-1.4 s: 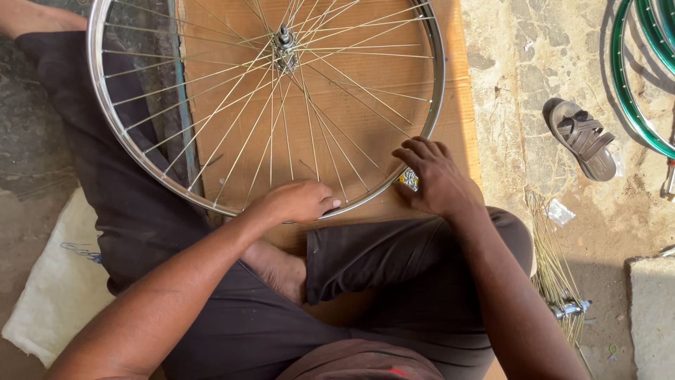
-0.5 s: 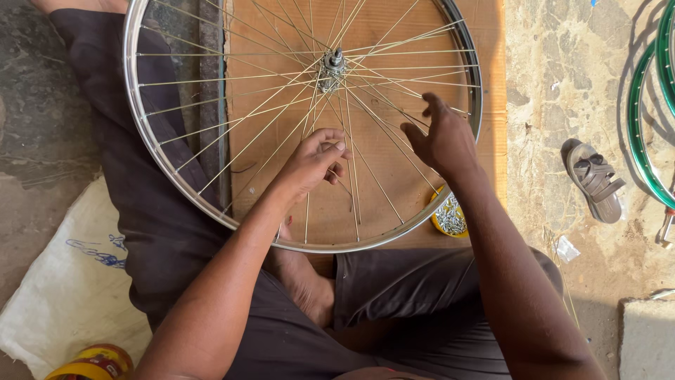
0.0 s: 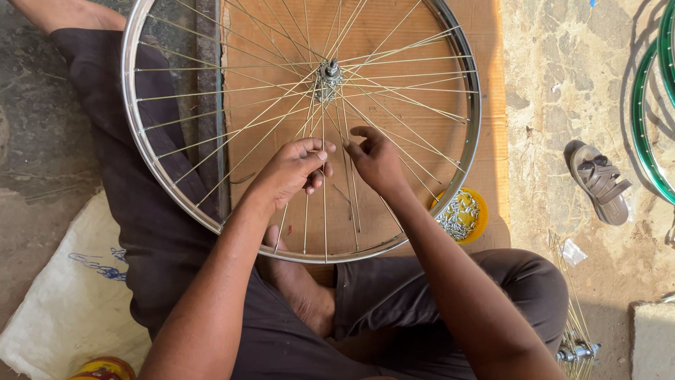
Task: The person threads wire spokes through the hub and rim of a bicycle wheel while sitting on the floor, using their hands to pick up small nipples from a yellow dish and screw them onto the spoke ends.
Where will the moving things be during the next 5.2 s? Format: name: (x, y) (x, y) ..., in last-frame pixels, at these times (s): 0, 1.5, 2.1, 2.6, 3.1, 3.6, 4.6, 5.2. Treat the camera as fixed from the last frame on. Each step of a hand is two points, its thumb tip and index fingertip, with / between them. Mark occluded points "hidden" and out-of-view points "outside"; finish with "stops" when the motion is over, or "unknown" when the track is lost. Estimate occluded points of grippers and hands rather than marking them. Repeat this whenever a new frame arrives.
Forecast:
left hand: (325, 153)/(333, 153) (378, 217)/(379, 216) (375, 220)/(375, 210) (374, 217)/(374, 205) (374, 219)/(374, 207) (372, 222)/(372, 213) (384, 225)/(375, 207) (386, 223)/(376, 205)
right hand: (352, 144)/(358, 134) (448, 203)/(445, 199) (480, 201)/(472, 190) (524, 269)/(518, 258) (390, 244)/(395, 240) (382, 240)/(388, 242) (385, 239)/(391, 242) (448, 229)/(451, 223)

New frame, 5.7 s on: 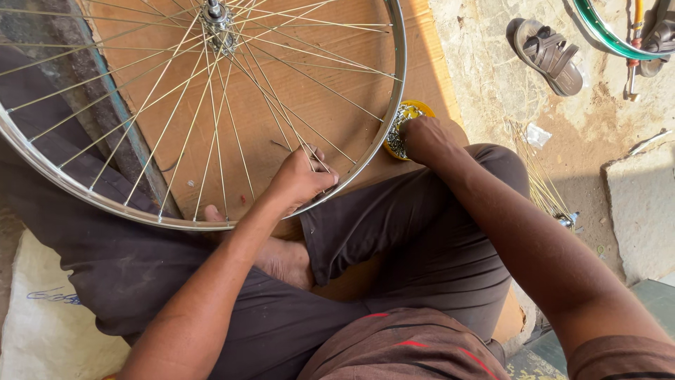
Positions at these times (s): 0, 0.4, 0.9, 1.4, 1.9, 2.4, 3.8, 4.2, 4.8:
silver spoked bicycle wheel: (218, 32) (221, 37) (213, 34) (223, 41) (235, 31) (225, 34) (231, 43) (228, 39) (230, 32)
left hand: (337, 176)/(321, 160) (335, 179)/(319, 163) (335, 180)/(320, 162) (297, 194)/(286, 192) (345, 165)/(336, 155) (342, 157)/(338, 157) (341, 161)/(331, 147) stops
right hand: (415, 143)/(402, 141) (410, 145)/(408, 144) (367, 183)/(367, 177) (361, 181)/(362, 186) (397, 143)/(394, 142) (358, 194)/(350, 189) (344, 184)/(352, 171) stops

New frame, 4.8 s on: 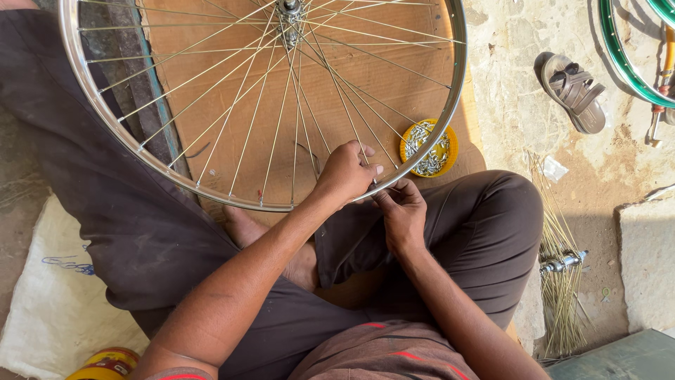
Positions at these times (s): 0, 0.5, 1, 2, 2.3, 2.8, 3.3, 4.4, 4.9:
silver spoked bicycle wheel: (290, 25) (290, 26) (289, 22) (289, 26) (290, 27) (286, 32) (285, 25) (286, 13) (280, 15)
left hand: (380, 168)/(370, 153) (373, 167)/(368, 164) (378, 176)/(365, 183) (372, 181)/(365, 181) (368, 189)/(356, 193) (327, 114)/(326, 108) (316, 80)/(320, 81) (312, 82)/(318, 81) (317, 70)/(326, 82)
right hand: (377, 188)/(386, 184) (377, 192)/(378, 187) (376, 194)/(378, 189) (372, 204)/(374, 201) (408, 184)/(415, 157) (309, 235)/(327, 218) (354, 94)/(378, 52) (374, 12)/(370, 3) (332, 79)/(350, 94)

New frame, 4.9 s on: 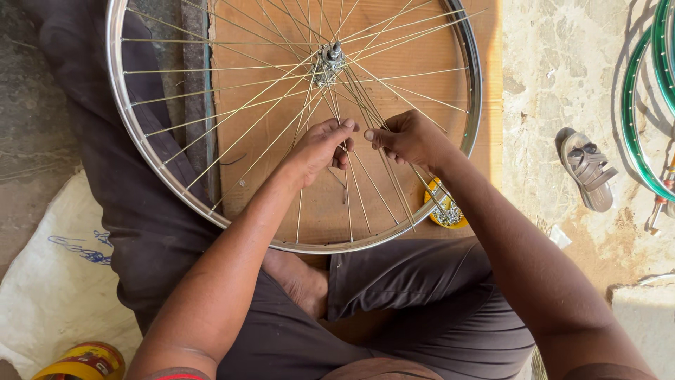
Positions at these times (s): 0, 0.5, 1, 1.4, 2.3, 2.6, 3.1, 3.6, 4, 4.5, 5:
silver spoked bicycle wheel: (328, 65) (328, 64) (332, 67) (344, 73) (337, 70) (337, 73) (340, 78) (341, 75) (342, 74) (344, 73) (360, 71)
small silver spoke nipple: hidden hidden hidden hidden (464, 199) (429, 246) (400, 249) hidden hidden hidden hidden
left hand: (350, 122)/(356, 133) (364, 132)/(364, 137) (360, 167)/(356, 164) (386, 237)/(386, 236) (394, 227)/(392, 209) (395, 227)/(392, 208) (395, 231)/(393, 211) (395, 231)/(392, 213) (395, 233)/(394, 213) (394, 231)/(385, 214) (400, 228)/(396, 208)
right hand: (363, 134)/(376, 151) (400, 128)/(415, 133) (483, 147)/(497, 138) (465, 209)/(465, 199) (466, 205)/(475, 205) (434, 253)/(430, 242) (402, 246)/(409, 246) (399, 246)/(403, 248) (399, 245)/(405, 247) (397, 244)/(403, 246) (402, 242)/(400, 239)

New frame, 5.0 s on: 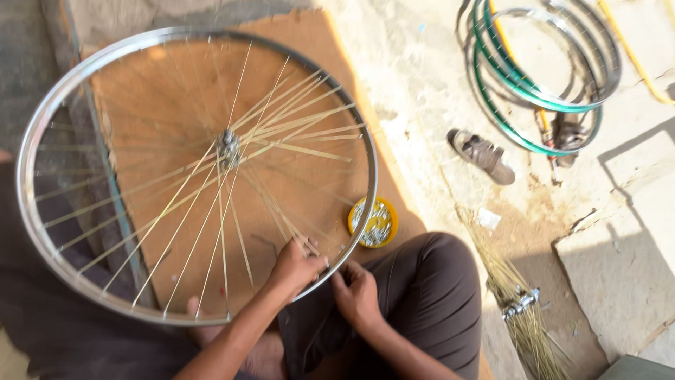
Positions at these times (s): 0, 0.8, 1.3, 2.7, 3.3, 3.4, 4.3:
silver spoked bicycle wheel: (228, 151) (233, 155) (238, 154) (232, 158) (235, 152) (234, 153) (216, 158)
left hand: (326, 259)/(316, 244) (324, 263)/(314, 252) (330, 264)/(314, 254) (312, 266)/(298, 255) (275, 271)/(273, 268) (288, 273)/(283, 266) (326, 253)/(320, 247)
right hand: (333, 270)/(331, 268) (334, 280)/(335, 266) (345, 289)/(343, 278) (372, 236)/(375, 232) (368, 232)/(370, 231) (370, 217)/(369, 214) (338, 275)/(338, 271)

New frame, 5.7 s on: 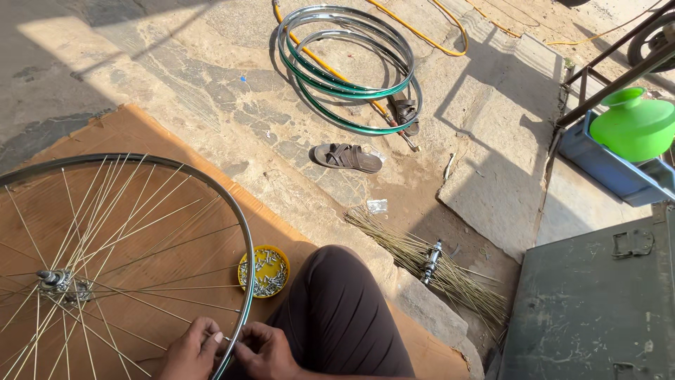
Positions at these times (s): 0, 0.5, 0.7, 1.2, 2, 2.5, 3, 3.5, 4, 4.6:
silver spoked bicycle wheel: (65, 289) (63, 293) (64, 293) (62, 301) (35, 314) (26, 336) (30, 337) (49, 310) (44, 315) (43, 314)
left hand: (220, 333)/(213, 333) (228, 334)/(227, 343) (225, 333)/(223, 340) (228, 341)/(226, 342) (221, 347)/(218, 346) outside (120, 297)/(130, 300) (121, 337)/(131, 339) (117, 325)/(140, 321) (146, 342)/(152, 329)
right hand: (235, 348)/(234, 342) (232, 350)/(231, 342) (234, 350)/(234, 344) (234, 356)/(234, 350) (228, 361)/(228, 352) (232, 349)/(222, 336) outside (152, 263)/(140, 249) (143, 331)/(165, 318) (242, 221)/(242, 214)

